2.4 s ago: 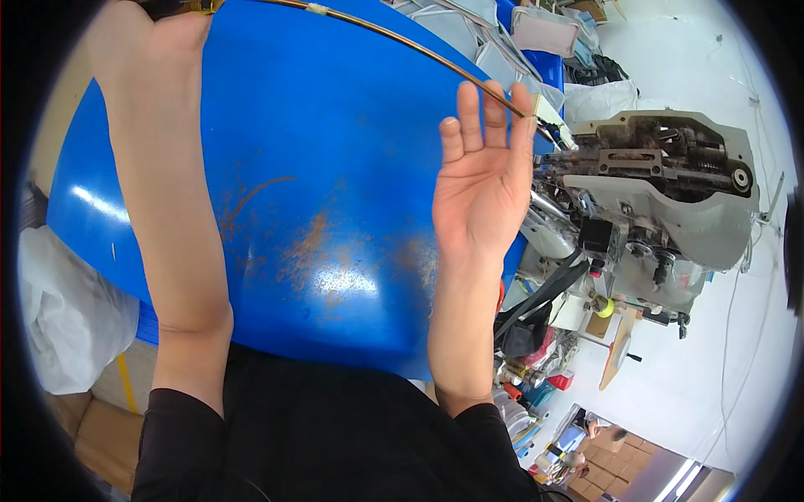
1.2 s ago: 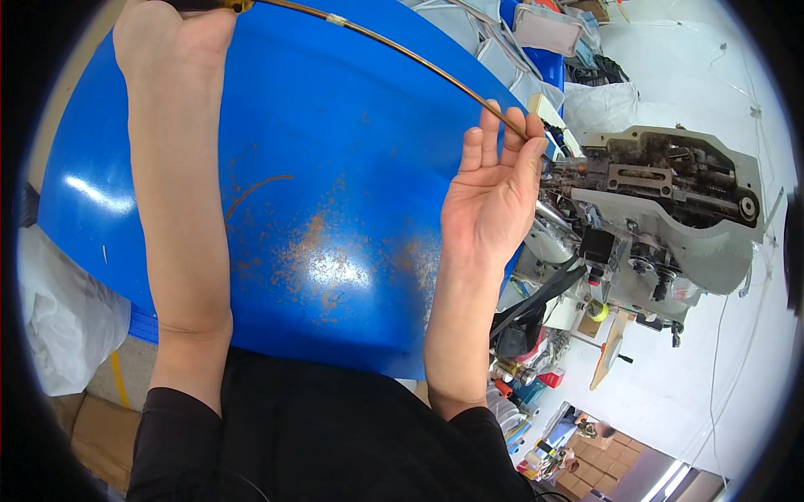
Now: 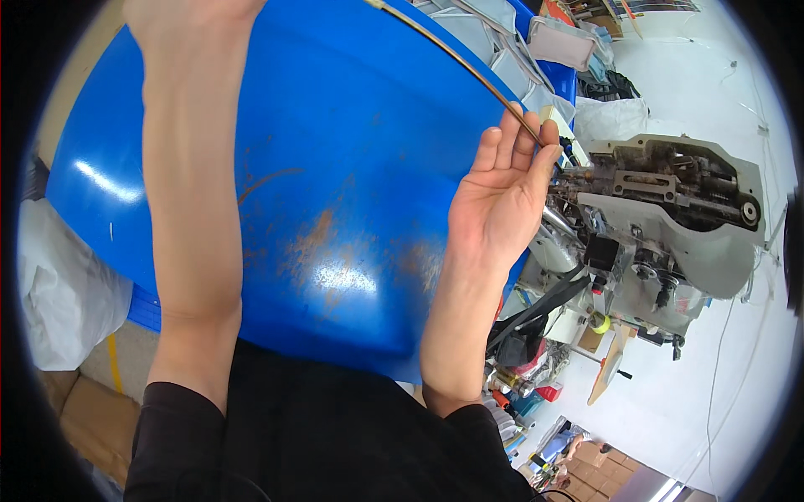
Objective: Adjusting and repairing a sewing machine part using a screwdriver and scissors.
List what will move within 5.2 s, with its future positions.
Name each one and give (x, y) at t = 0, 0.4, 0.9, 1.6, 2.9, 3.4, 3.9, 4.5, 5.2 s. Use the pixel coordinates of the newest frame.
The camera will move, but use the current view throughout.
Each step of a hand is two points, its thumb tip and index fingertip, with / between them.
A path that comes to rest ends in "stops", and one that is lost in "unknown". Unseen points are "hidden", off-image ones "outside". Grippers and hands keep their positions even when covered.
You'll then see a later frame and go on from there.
long screwdriver with black and yellow handle: (379, 5) (384, 11) (396, 8) (366, 7) (303, 200) stops
right hand: (565, 154)/(550, 125) (568, 154)/(552, 126) (568, 151)/(549, 125) (561, 145)/(543, 119) (694, 307)/(685, 298) (691, 311)/(683, 299) (689, 324)/(682, 311) (682, 332)/(678, 319) (693, 327)/(685, 317)

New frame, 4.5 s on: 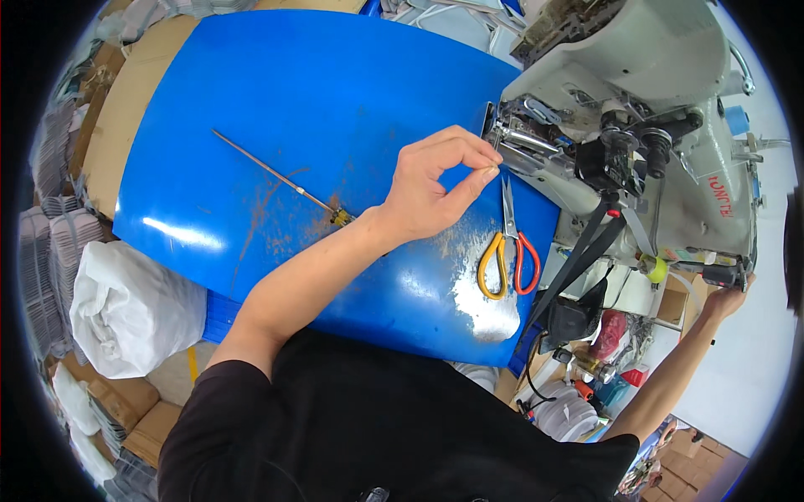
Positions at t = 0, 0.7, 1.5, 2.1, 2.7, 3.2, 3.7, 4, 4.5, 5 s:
metal binding attachment with black tape feeder: (597, 163) (597, 163) (597, 163) (597, 163) (597, 163) (597, 163) (597, 163) (597, 163) (609, 171) (626, 164)
white sewing thread: hidden hidden hidden hidden hidden (502, 154) (487, 124) (474, 121) (490, 118) (494, 136)
sewing machine handwheel: (744, 275) (756, 282) (763, 305) (755, 293) (746, 280) (746, 296) (738, 277) (730, 303) stops
left hand: (496, 174)/(494, 174) (505, 173)/(501, 171) (515, 185)/(510, 181) (516, 194)/(512, 185) (501, 186)/(499, 182) (492, 173)/(488, 171) (481, 155)/(478, 155) (473, 147)/(473, 149) (478, 140)/(475, 144) (492, 160)/(487, 163)
right hand: (759, 278)/(753, 264) (769, 269)/(760, 259) (778, 282)/(773, 269) (755, 290)/(752, 274) (726, 283)/(723, 270) (741, 288)/(748, 281) (760, 272)/(763, 261) (725, 298)/(727, 289) (645, 177)/(639, 153) (662, 174)/(660, 159)

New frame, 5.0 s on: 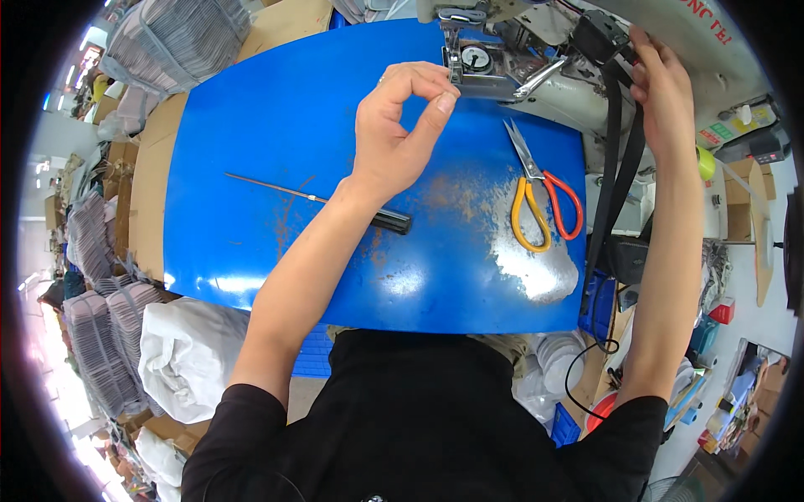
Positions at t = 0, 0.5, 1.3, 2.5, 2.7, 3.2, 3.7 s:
white sewing thread: (450, 78) (435, 54) (424, 39) (407, 31) (407, 31) (407, 31) hidden
left hand: (449, 97)/(445, 102) (413, 62)/(417, 69) (449, 59)/(436, 51) (467, 63)/(432, 43) (468, 58)/(436, 45) (427, 53)/(429, 56) (459, 66)/(439, 48)

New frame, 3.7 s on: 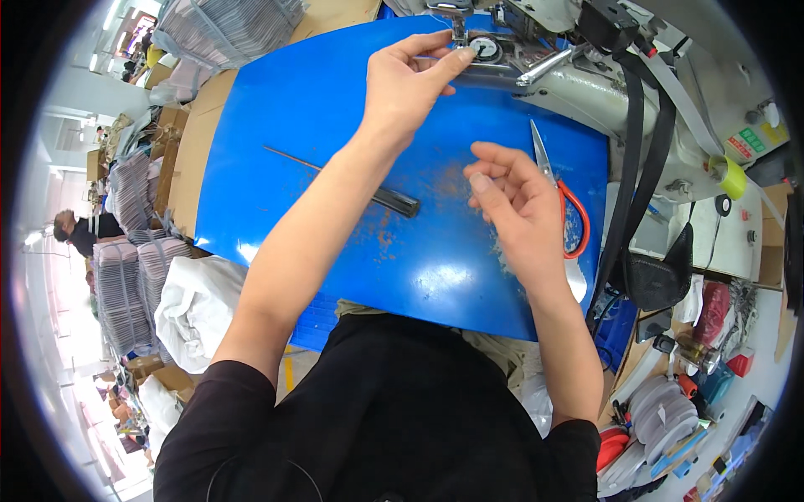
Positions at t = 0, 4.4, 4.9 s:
left hand: (472, 56)/(458, 39) (451, 82)/(451, 79) (454, 81)/(455, 80)

